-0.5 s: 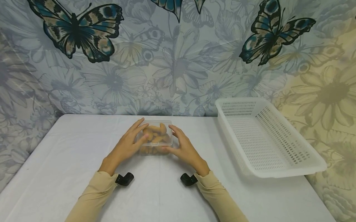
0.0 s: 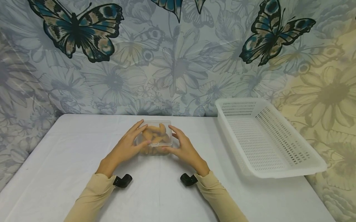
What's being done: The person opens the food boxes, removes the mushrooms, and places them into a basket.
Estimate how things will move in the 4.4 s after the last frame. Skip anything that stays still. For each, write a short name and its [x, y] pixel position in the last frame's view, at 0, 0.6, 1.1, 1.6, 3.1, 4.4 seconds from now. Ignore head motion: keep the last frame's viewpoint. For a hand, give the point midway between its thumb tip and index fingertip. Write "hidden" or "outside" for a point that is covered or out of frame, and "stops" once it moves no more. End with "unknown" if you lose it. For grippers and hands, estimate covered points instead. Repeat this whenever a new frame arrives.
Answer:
left hand: [153, 133] [157, 140] [159, 143] stops

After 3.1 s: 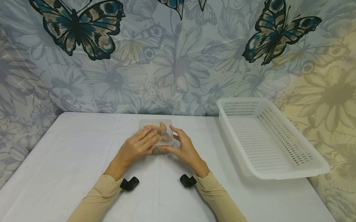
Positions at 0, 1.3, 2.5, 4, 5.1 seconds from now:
left hand: [160, 140] [161, 140] [164, 143] [146, 131] [149, 130]

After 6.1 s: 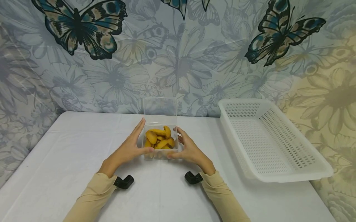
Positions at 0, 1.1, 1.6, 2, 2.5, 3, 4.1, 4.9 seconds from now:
yellow mushroom with thick stem: [150, 139] [150, 139] [150, 139] [150, 139] [150, 139] [150, 139] [158, 129] [185, 124]
right hand: [176, 141] [177, 140] [179, 132] [168, 136] [155, 136] [152, 138] [165, 126] [194, 122]

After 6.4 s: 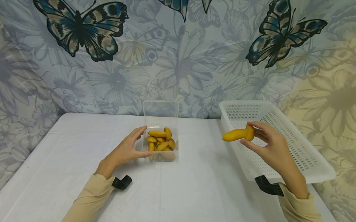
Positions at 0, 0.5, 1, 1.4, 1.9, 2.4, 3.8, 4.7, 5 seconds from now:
yellow mushroom with thick stem: [239, 134] [253, 139] [260, 143] [263, 148] [264, 158] [263, 162] [261, 165] stops
right hand: [251, 135] [264, 139] [272, 143] [275, 148] [273, 158] [270, 163] [263, 154] [236, 155] [224, 154]

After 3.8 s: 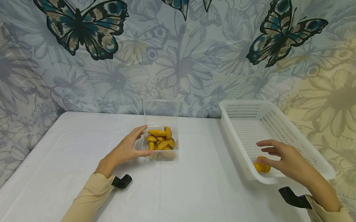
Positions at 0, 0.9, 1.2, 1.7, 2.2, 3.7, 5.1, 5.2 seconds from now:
right hand: [263, 153] [236, 154] [225, 153] [207, 150] [193, 141] [170, 133] [168, 133] [166, 135]

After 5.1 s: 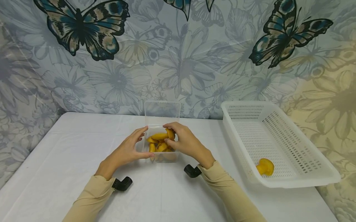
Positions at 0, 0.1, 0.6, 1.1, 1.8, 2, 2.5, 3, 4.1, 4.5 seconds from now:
yellow mushroom with slender stem: [164, 136] [163, 137] [165, 133] [174, 123] [196, 115] [202, 114] [221, 115] [236, 117] [256, 132] [254, 139]
right hand: [169, 134] [167, 136] [171, 134] [180, 123] [203, 115] [209, 115] [229, 115] [245, 117] [264, 131] [261, 140]

